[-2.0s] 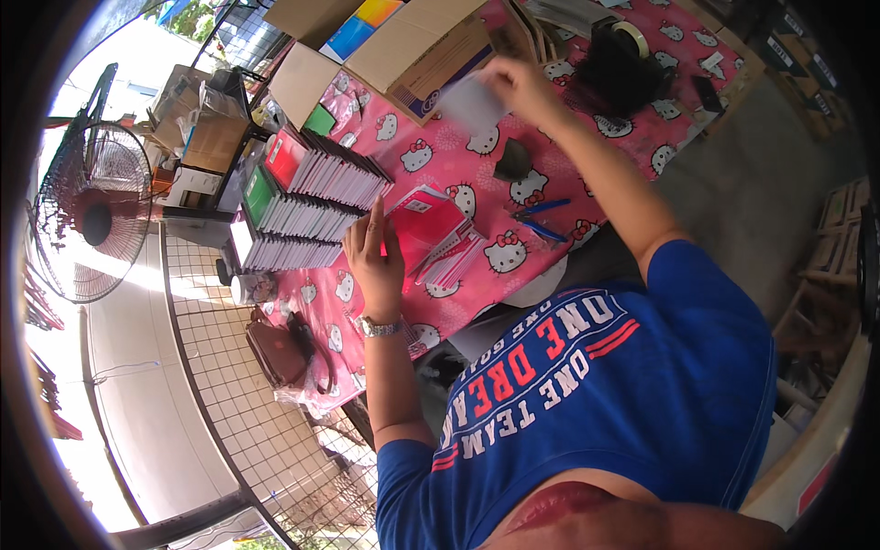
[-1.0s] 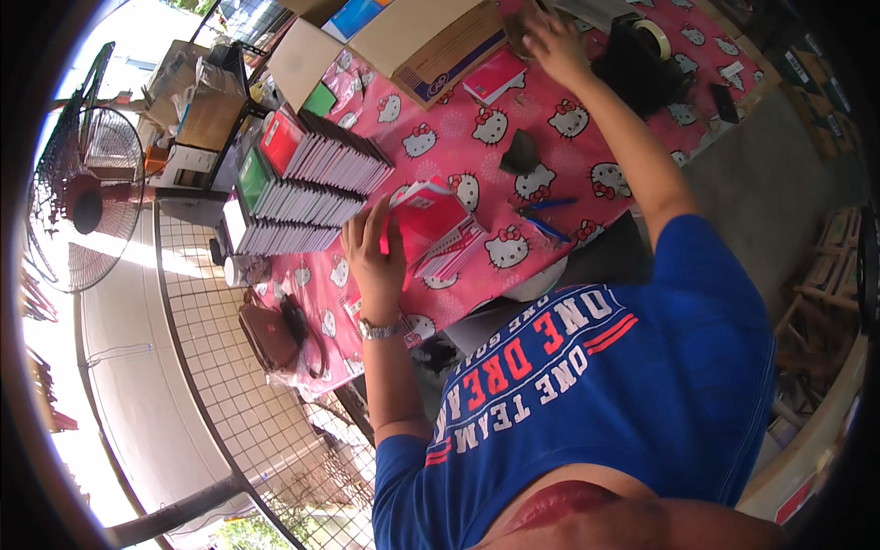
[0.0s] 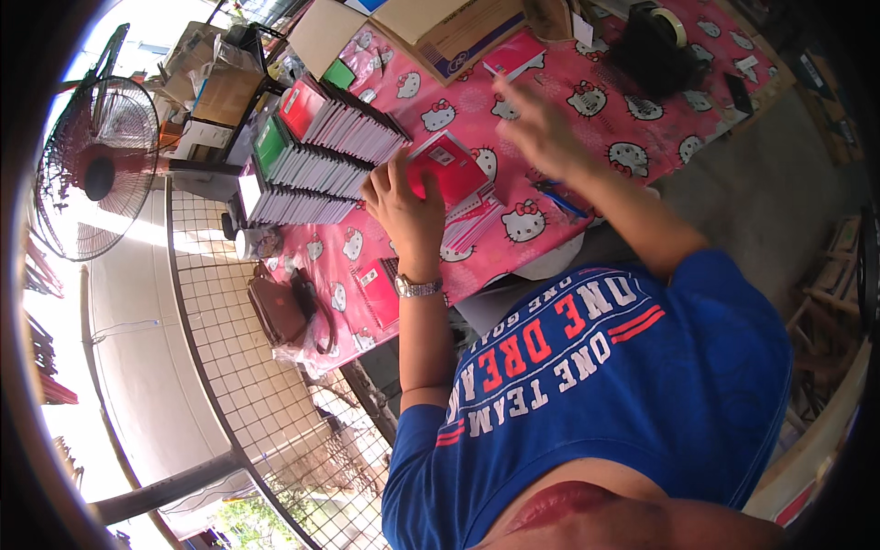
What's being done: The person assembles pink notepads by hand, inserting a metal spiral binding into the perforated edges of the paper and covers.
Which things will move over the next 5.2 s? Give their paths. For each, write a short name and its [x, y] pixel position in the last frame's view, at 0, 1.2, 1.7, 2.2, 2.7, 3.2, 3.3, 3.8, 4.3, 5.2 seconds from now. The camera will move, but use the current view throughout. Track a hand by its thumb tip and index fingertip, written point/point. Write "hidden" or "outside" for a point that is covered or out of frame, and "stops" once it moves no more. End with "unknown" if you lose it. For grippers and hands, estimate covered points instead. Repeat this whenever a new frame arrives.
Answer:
dark green rubber pad: [546, 122] [546, 122] [546, 122] [546, 122] [546, 122] [442, 150] [437, 130] [426, 152] [402, 142] [504, 136]
blue-handled pliers: [558, 197] [558, 197] [558, 197] [558, 197] [558, 197] [558, 197] [558, 197] [558, 197] [558, 197] [540, 157]
pink notepad: [444, 170] [450, 177] [450, 181] [463, 174] [455, 175] [439, 187] [436, 190] [431, 188] [431, 191] [419, 173]
black spiral coil: hidden [458, 160] [452, 160] [466, 167] [458, 172] [460, 172] [451, 173] [441, 161] [438, 164] [398, 145]
left hand: [427, 171]/[407, 146] [431, 170]/[423, 162] [437, 171]/[426, 164] [444, 174]/[441, 158] [443, 182]/[436, 164] [442, 179]/[421, 170] [442, 179]/[419, 170] [400, 187]/[389, 176] [397, 188]/[386, 174] [385, 179]/[380, 175]
right hand: [499, 122]/[499, 79] [468, 160]/[445, 160] [454, 157]/[438, 153] [583, 19]/[595, 10] [520, 85]/[528, 57] [468, 148]/[425, 155] [457, 124]/[410, 136] [454, 151]/[423, 151] [419, 150]/[386, 159] [540, 165]/[533, 132]

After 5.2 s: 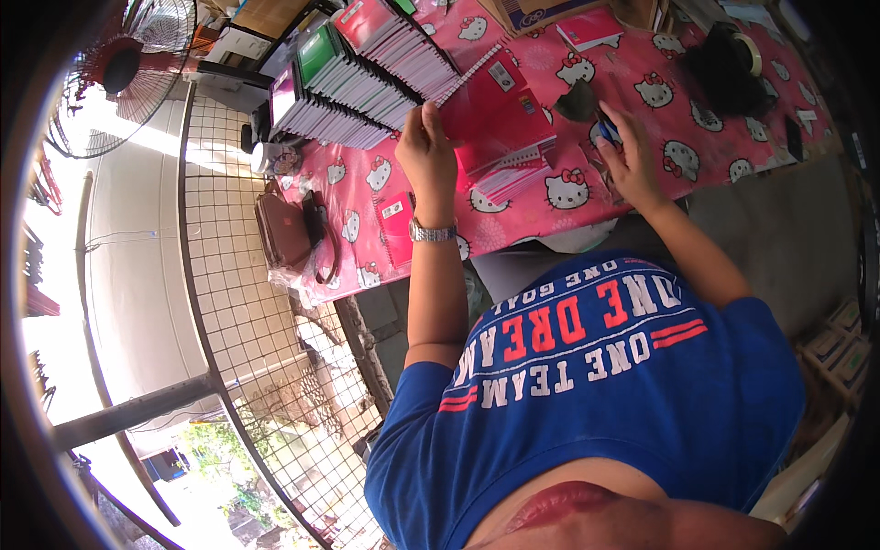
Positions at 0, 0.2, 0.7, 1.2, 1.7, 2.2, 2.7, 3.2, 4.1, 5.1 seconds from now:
dark green rubber pad: [576, 102] [576, 102] [576, 102] [576, 102] [576, 102] [576, 102] hidden hidden [512, 91] [477, 70]
blue-handled pliers: [606, 132] [535, 137] [475, 138] [567, 111] [601, 173] stops
pink notepad: [485, 110] [479, 109] [479, 100] [374, 165] [402, 230] stops
pink notepad: [505, 148] [505, 148] [505, 148] [505, 148] [505, 148] [499, 123] [494, 117] [507, 120] [501, 130] [488, 132]
black spiral coil: [465, 77] [464, 78] [472, 85] [380, 158] [421, 227] [418, 225] hidden hidden hidden hidden
black spiral coil: hidden hidden hidden hidden hidden hidden [527, 93] [523, 94] [561, 108] [504, 106]
left hand: [437, 110]/[432, 106] [436, 111]/[428, 111] [441, 129]/[438, 116] [342, 184]/[341, 174] [396, 227]/[377, 207] [513, 165]/[516, 139] [476, 120]/[474, 103] [500, 117]/[494, 102] [504, 125]/[484, 107] [455, 119]/[446, 102]
right hand: [601, 140]/[602, 106] [531, 149]/[520, 102] [486, 153]/[462, 114] [560, 121]/[551, 90] [611, 107]/[617, 92] [586, 71]/[578, 49] [541, 94]/[524, 85] [537, 118]/[511, 96] [520, 89]/[496, 92] [467, 62]/[446, 68]

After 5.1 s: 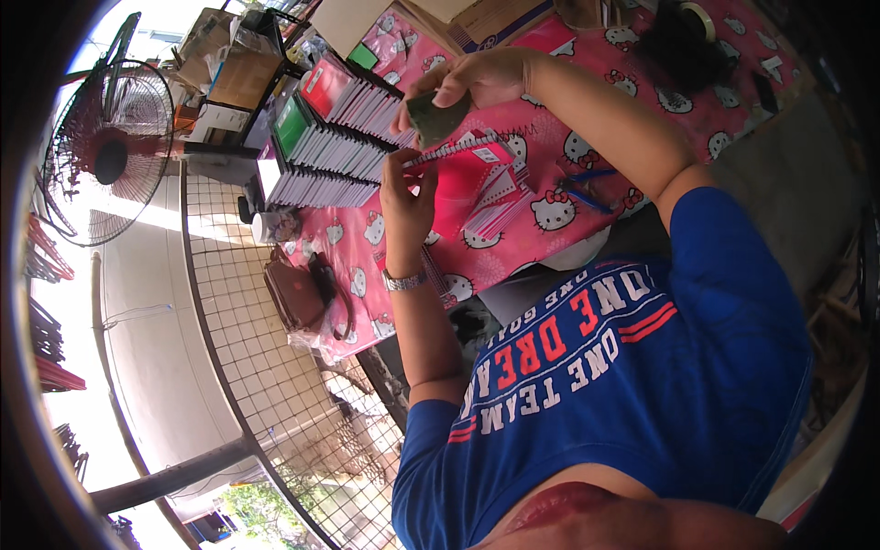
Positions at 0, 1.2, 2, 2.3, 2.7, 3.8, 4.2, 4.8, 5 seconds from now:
dark green rubber pad: [437, 117] [555, 112] stops
blue-handled pliers: [582, 186] [425, 194] [558, 167] [602, 158] stops
pink notepad: [461, 173] [446, 137] [395, 280] [406, 273] [402, 269] [391, 271] stops
pink notepad: hidden hidden [459, 185] [459, 185] [459, 185] [465, 159] [463, 166] stops
black spiral coil: [474, 142] [431, 123] [413, 270] [423, 267] [417, 265] hidden hidden hidden hidden
left hand: [430, 165]/[419, 151] [418, 176]/[409, 157] [387, 300]/[378, 301] [415, 286]/[397, 295] [428, 273]/[402, 274] [450, 147]/[442, 131] [446, 157]/[432, 115] [452, 175]/[431, 115] [451, 175]/[431, 114]
right hand: [426, 112]/[410, 120] [460, 189]/[437, 161] [576, 167]/[571, 141] [558, 135]/[550, 108] [566, 114]/[562, 97] [481, 136]/[460, 115] [488, 157]/[461, 141] [489, 149]/[458, 136] [486, 149]/[463, 138]

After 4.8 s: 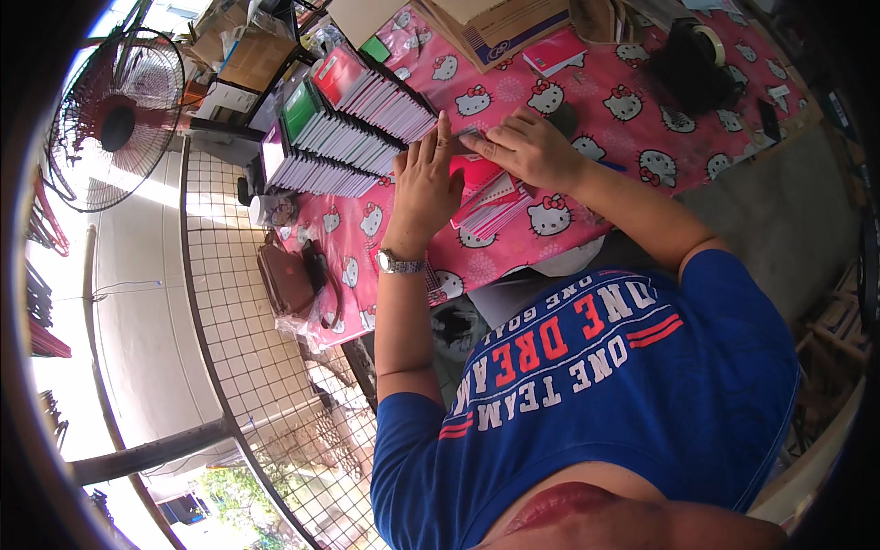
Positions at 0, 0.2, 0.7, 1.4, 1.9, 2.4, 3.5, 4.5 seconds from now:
dark green rubber pad: [562, 120] [562, 120] [562, 120] [562, 120] [562, 120] [562, 120] hidden [525, 106]
white paper sheet: [466, 140] [465, 140] [463, 141] outside hidden hidden hidden hidden
left hand: [455, 174]/[441, 113] [454, 174]/[440, 112] [455, 170]/[443, 113] [456, 163]/[452, 130] [460, 164]/[453, 134] [471, 161]/[461, 150] [473, 161]/[471, 150] [467, 167]/[449, 156]
right hand: [493, 152]/[464, 136] [491, 152]/[469, 138] [478, 145]/[475, 139] outside [599, 15]/[601, 10] [582, 91]/[582, 82] [502, 141]/[483, 141] [521, 129]/[509, 112]

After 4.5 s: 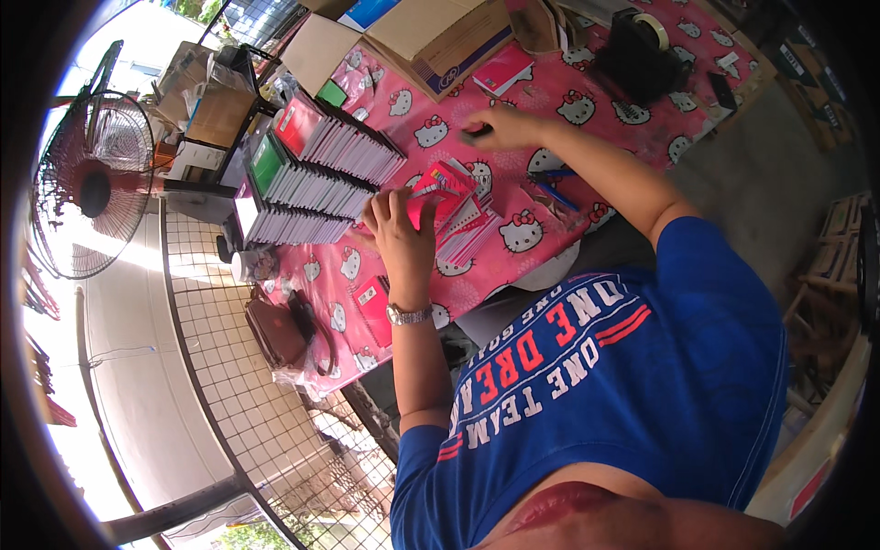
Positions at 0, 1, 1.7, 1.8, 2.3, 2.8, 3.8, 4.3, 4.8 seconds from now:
dark green rubber pad: [477, 131] [415, 169] [504, 129] stops
blue-handled pliers: [553, 187] [553, 187] [553, 187] [553, 187] [458, 213] [420, 227] [554, 192] stops
pink notepad: [429, 206] [424, 208] [421, 184] [418, 190] [413, 195] [413, 190] [379, 309] [375, 305] [367, 306]
black spiral coil: [447, 191] [446, 173] [412, 160] [406, 165] [411, 171] [411, 171] [396, 303] [392, 301] [388, 301]
left hand: [430, 200]/[411, 193] [420, 197]/[395, 188] [388, 191]/[386, 189] [384, 204]/[384, 199] [390, 207]/[386, 199] [397, 214]/[392, 203] [376, 294]/[353, 286] [399, 304]/[370, 301] [457, 225]/[452, 210]
right hand: [478, 153]/[465, 138] [444, 162]/[409, 174] [510, 143]/[495, 120] [519, 164]/[505, 130] [469, 217]/[446, 177] [436, 239]/[416, 216] [589, 92]/[592, 80] [611, 76]/[608, 62] [494, 143]/[481, 130]

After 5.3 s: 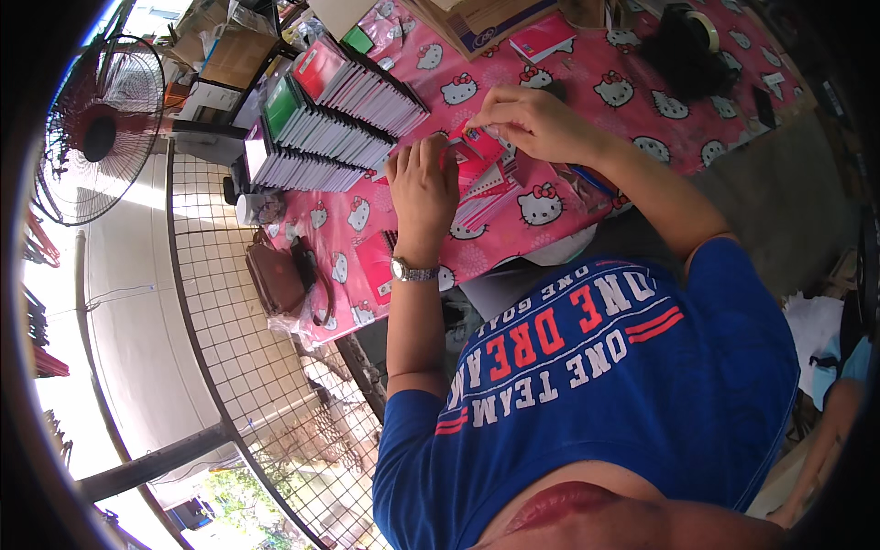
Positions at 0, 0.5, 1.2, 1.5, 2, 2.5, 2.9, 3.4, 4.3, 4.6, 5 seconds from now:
dark green rubber pad: [553, 92] [553, 92] [553, 92] [499, 107] [472, 130] [450, 123] [436, 130] [506, 80] [553, 98] stops
blue-handled pliers: [591, 177] [591, 177] [591, 177] [591, 177] [591, 177] [591, 177] [591, 177] [591, 177] [442, 184] [458, 201] [571, 150]
pink notepad: [461, 158] [464, 159] [470, 157] [464, 160] [457, 172] [456, 173] [459, 169] [462, 163] [454, 134] [434, 139] [373, 262]
black spiral coil: [477, 132] [476, 132] [497, 140] [505, 143] [495, 149] [488, 144] [465, 144] [457, 137] [436, 126] [420, 133] [390, 256]
left hand: [452, 153]/[445, 139] [453, 153]/[447, 142] [465, 152]/[455, 136] [462, 160]/[453, 145] [460, 165]/[440, 151] [437, 167]/[418, 154] [435, 166]/[417, 155] [435, 157]/[416, 148] [414, 167]/[405, 156] [408, 176]/[406, 168] [353, 287]/[347, 284]
right hand: [496, 128]/[471, 122] [494, 125]/[461, 125] [482, 137]/[464, 115] [487, 95]/[474, 91] [480, 108]/[428, 118] [479, 139]/[449, 131] [467, 139]/[444, 135] [504, 96]/[501, 87] [454, 198]/[435, 158] [449, 199]/[435, 196] [566, 157]/[562, 135]

